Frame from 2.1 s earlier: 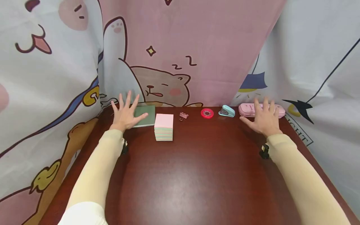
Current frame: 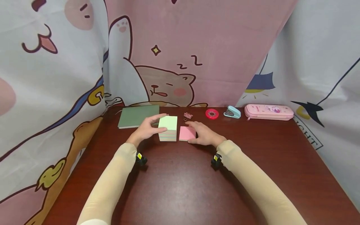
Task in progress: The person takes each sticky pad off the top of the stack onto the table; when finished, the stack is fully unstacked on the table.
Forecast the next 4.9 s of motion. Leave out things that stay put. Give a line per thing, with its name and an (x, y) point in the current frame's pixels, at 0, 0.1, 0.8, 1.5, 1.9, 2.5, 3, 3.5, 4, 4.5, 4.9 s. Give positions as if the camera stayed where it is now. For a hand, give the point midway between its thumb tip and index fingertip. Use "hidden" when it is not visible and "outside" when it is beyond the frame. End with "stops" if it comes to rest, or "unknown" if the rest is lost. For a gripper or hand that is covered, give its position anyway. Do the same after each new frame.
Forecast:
green sticky pad: (168, 123) (168, 123) (168, 123) (168, 123) (183, 123) (202, 134) (200, 134) stops
blue sticky pad: hidden hidden hidden hidden (168, 124) (168, 124) (168, 124) (168, 124) (167, 125) (171, 124) (195, 126)
right hand: (191, 132) (191, 132) (189, 132) (172, 122) (188, 123) (207, 134) (205, 134) (202, 131) (173, 125) (174, 125) (198, 127)

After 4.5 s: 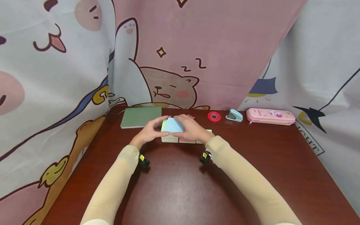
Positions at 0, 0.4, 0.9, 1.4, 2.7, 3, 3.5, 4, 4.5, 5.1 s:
blue sticky pad: (174, 125) (198, 128) (221, 135) stops
green sticky pad: (164, 126) (164, 126) (164, 126) (164, 126) (164, 126) (168, 127) (181, 127) (225, 132) (238, 136) (238, 137)
right hand: (177, 126) (200, 129) (223, 135) (224, 136) (179, 126) (170, 127) (183, 127) (226, 133) (240, 136) (240, 137)

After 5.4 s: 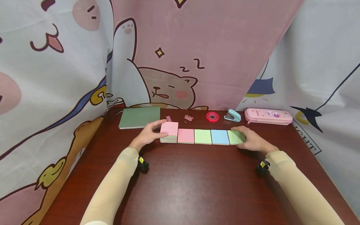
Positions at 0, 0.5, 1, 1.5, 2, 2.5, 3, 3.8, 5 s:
pink sticky pad: (169, 129) (169, 129) (169, 128) (172, 128) (187, 132) (184, 144) (181, 151) (170, 154) (167, 152)
right hand: (238, 137) (223, 127) (180, 129) (177, 130) (193, 134) (190, 146) (187, 152) (181, 156) (181, 140)

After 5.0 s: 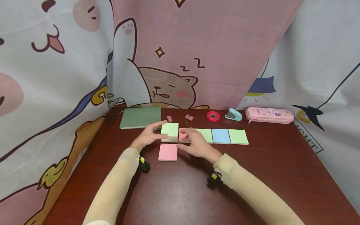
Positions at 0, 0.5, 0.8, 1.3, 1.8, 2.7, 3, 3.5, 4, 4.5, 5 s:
green sticky pad: (170, 129) (170, 130) (170, 129) (188, 136) (191, 153) (188, 152) stops
yellow sticky pad: hidden hidden hidden (170, 131) (170, 131) (170, 131) (170, 131) (170, 131) (170, 131) (169, 130) (184, 133)
right hand: (182, 140) (173, 130) (174, 130) (191, 137) (196, 154) (193, 154) (192, 153) (192, 152) (179, 134) (173, 131) (188, 135)

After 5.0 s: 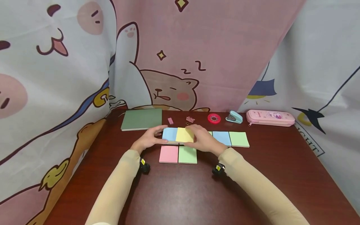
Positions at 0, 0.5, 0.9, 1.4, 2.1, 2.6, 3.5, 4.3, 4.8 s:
yellow sticky pad: (185, 135) (207, 148) (208, 155) (207, 155) stops
blue sticky pad: (169, 134) (169, 134) (169, 134) (169, 134) (169, 134) (169, 134) (171, 134) (205, 140) (223, 152)
right hand: (188, 136) (210, 150) (211, 157) (210, 156) (206, 151) (182, 138) (176, 135) (211, 143) (230, 155)

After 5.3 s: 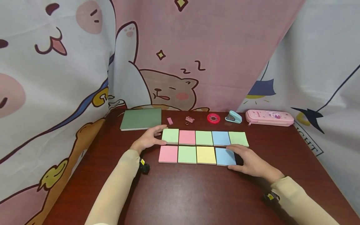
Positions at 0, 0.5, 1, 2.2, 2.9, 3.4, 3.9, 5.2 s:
green sticky pad: (170, 136) (170, 136) (170, 136) (170, 135) (175, 132) (208, 130) (231, 139) hidden
right hand: (232, 158) (231, 157) (231, 156) (177, 135) (180, 133) (212, 132) (238, 141) unknown

